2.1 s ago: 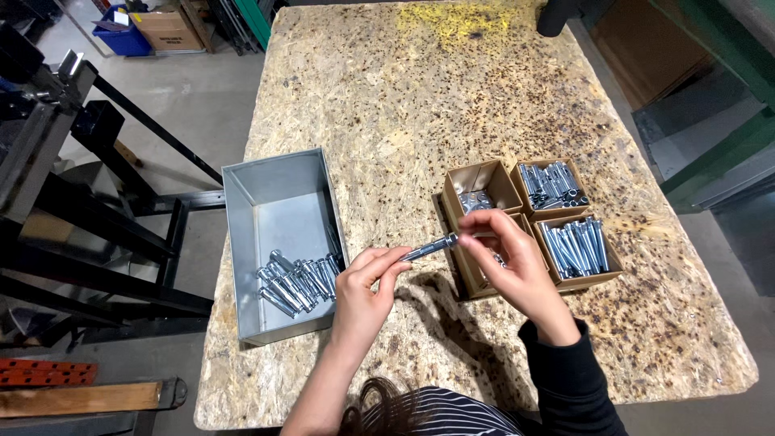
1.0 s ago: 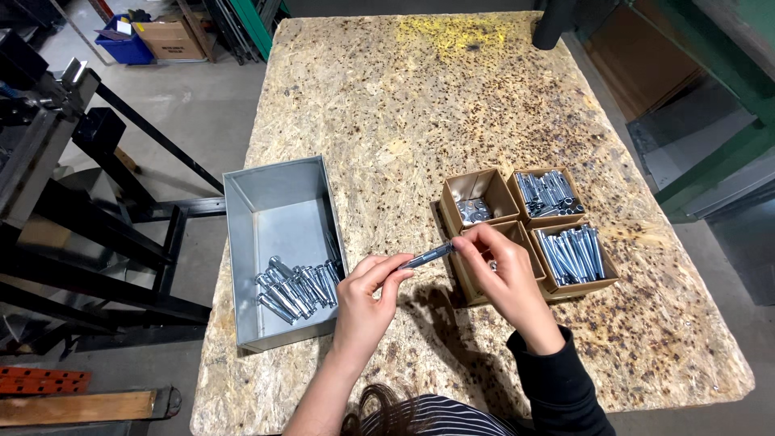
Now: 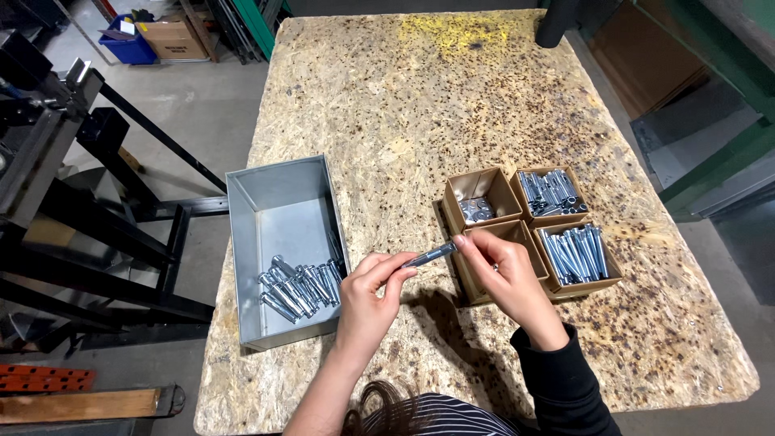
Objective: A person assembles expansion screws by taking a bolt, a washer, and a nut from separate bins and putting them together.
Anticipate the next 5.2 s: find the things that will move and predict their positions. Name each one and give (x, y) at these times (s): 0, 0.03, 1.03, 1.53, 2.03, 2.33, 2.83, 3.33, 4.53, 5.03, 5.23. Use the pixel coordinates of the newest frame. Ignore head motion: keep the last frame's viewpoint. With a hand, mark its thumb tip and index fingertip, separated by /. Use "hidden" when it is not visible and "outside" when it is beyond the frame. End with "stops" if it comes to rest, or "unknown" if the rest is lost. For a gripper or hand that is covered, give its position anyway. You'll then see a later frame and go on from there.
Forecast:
assembled silver expansion screw: (430, 254) (430, 254) (432, 265) (308, 252) (287, 269) stops
silver threaded bolt: hidden hidden hidden hidden hidden hidden hidden hidden (425, 265) (445, 262) (441, 251)
left hand: (411, 270)/(413, 255) (410, 270)/(412, 255) (429, 280)/(428, 269) (316, 260)/(312, 265) (317, 290)/(311, 303) (317, 286)/(303, 296) (367, 253)/(363, 238) (391, 259)/(391, 247) (415, 269)/(406, 254) (418, 273)/(417, 262) (427, 278)/(424, 265)
right hand: (459, 243)/(465, 267) (459, 242)/(467, 273) (442, 248)/(446, 269) (452, 251)/(454, 245) (446, 259)/(446, 252) (450, 259)/(448, 252) (543, 231)/(554, 223) (550, 240)/(552, 237) (421, 272)/(413, 234) (449, 272)/(446, 252) (442, 258)/(447, 223)

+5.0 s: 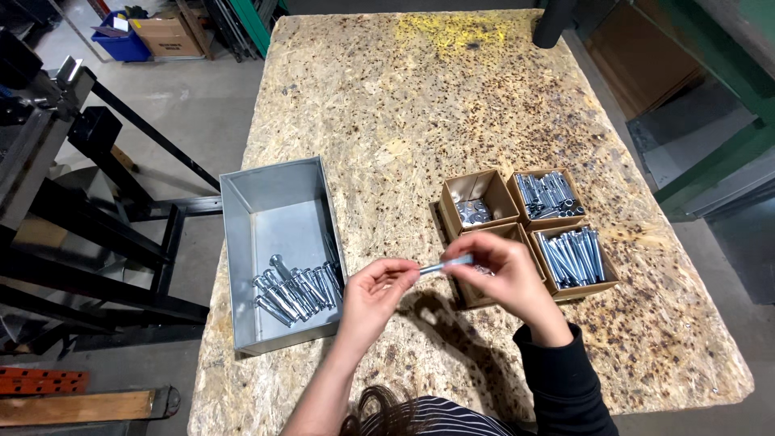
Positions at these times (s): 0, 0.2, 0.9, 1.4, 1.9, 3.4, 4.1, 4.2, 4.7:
silver threaded bolt: (443, 265) (439, 253) (390, 227) (392, 228) (402, 233) (417, 253) (403, 240) stops
silver expansion sleeve: hidden hidden hidden hidden (544, 168) (423, 249) (404, 239) stops
left hand: (415, 276)/(415, 264) (424, 281)/(422, 268) (381, 258)/(378, 244) (383, 258)/(380, 244) (389, 263)/(388, 249) (402, 269)/(400, 253) (382, 259)/(381, 247) stops
right hand: (447, 275)/(445, 255) (440, 261)/(445, 225) (526, 202)/(528, 189) (531, 193)/(536, 190) (530, 176)/(536, 166) (410, 267)/(409, 249) (466, 215)/(462, 206) (467, 213)/(461, 204) (467, 213)/(468, 208)

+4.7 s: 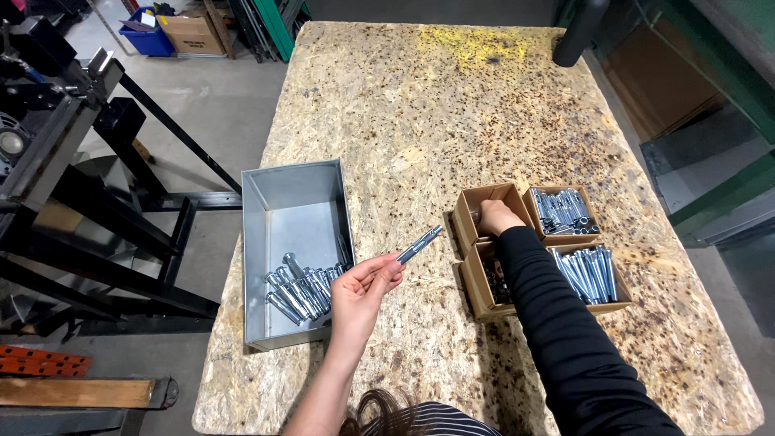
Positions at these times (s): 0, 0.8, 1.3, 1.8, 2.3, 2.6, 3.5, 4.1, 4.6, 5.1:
silver threaded bolt: (418, 246) (420, 245) (427, 250) (439, 260) (433, 256) (437, 255) (432, 249) (433, 250) (431, 253) (439, 260)
silver expansion sleeve: (419, 245) (421, 244) (428, 249) (440, 259) (434, 254) (437, 255) (432, 249) (433, 250) (431, 253) (439, 260)
small flat washer: hidden hidden (479, 217) (463, 245) (451, 243) (454, 242) (451, 235) (451, 236) (449, 239) (460, 250)
small hex nut: hidden hidden hidden hidden hidden hidden hidden hidden (498, 233) (467, 244)
left hand: (397, 264)/(395, 252) (399, 263)/(397, 252) (408, 267)/(407, 256) (419, 272)/(419, 261) (413, 270)/(415, 261) (413, 271)/(416, 263) (410, 265)/(412, 256) (410, 266)/(412, 258) (409, 268)/(411, 260) (414, 272)/(413, 259)
right hand: (480, 225)/(482, 220) (474, 223)/(476, 217) (480, 222)/(478, 212) (461, 245)/(459, 230) (450, 257)/(448, 233) (456, 260)/(458, 224) (488, 286)/(493, 258) (509, 276)/(507, 271) (498, 244)/(494, 231) (470, 247)/(466, 230)

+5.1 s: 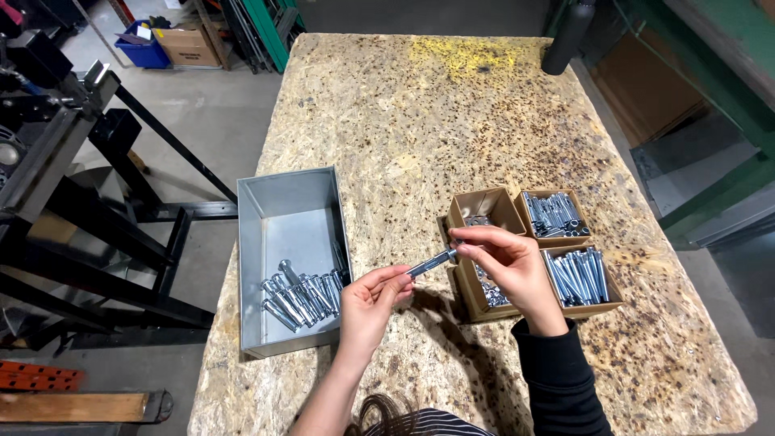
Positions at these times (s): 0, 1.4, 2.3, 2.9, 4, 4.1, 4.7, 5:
right hand: (459, 249)/(455, 233) (459, 252)/(450, 239) (464, 256)/(455, 235) (461, 262)/(454, 249) (459, 255)/(453, 260) (459, 261)/(453, 257) (459, 252)/(452, 270) (453, 251)/(441, 246)

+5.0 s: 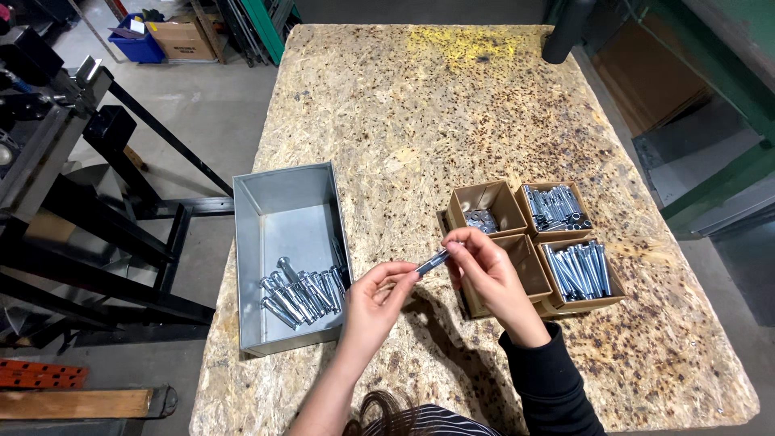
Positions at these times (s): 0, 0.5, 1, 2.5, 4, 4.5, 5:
silver threaded bolt: (431, 263) (368, 248) (285, 274) hidden hidden hidden hidden
silver expansion sleeve: (432, 262) (368, 247) (285, 274) hidden hidden hidden hidden
small flat washer: (447, 252) (372, 235) (282, 261) hidden hidden hidden hidden
small hex nut: (451, 248) (373, 232) (282, 257) hidden hidden hidden hidden
silver threaded bolt: hidden hidden hidden hidden (586, 251) (506, 239) (477, 248)
left hand: (414, 280)/(413, 267) (374, 264)/(365, 259) (300, 291)/(290, 297) (378, 260)/(378, 241) (382, 261)/(385, 248) (405, 269)/(408, 254) (423, 284)/(411, 259)
right hand: (453, 248)/(441, 243) (436, 265)/(431, 238) (448, 262)/(442, 250) (532, 203)/(536, 199) (582, 261)/(585, 255) (496, 249)/(503, 214) (426, 281)/(410, 261)

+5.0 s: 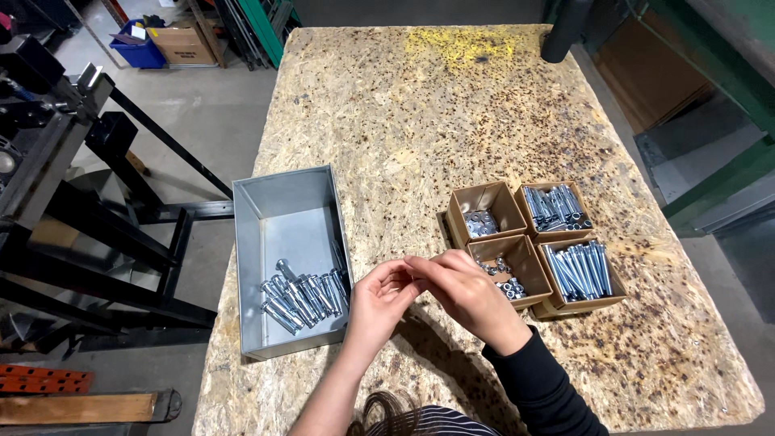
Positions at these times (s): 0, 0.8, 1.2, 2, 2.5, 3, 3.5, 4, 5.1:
silver threaded bolt: (478, 249) (434, 262) (420, 249) (421, 250) (429, 260) (432, 266) (431, 267) (434, 283) (478, 269)
silver expansion sleeve: hidden hidden hidden hidden (505, 240) (485, 257) (481, 254) (450, 264) (478, 264)
left hand: (424, 287)/(412, 261) (423, 284)/(419, 270) (405, 274)/(401, 260) (407, 272)/(403, 259) (411, 277)/(408, 265) (413, 281)/(412, 268) (414, 282)/(413, 269) (434, 297)/(424, 270) (453, 219)/(456, 209)
right hand: (428, 283)/(411, 264) (441, 265)/(440, 241) (547, 199)/(556, 190) (548, 203)/(554, 204) (495, 247)/(488, 231) (474, 257)/(468, 249) (471, 253)/(468, 245) (434, 275)/(422, 266) (473, 291)/(461, 270)

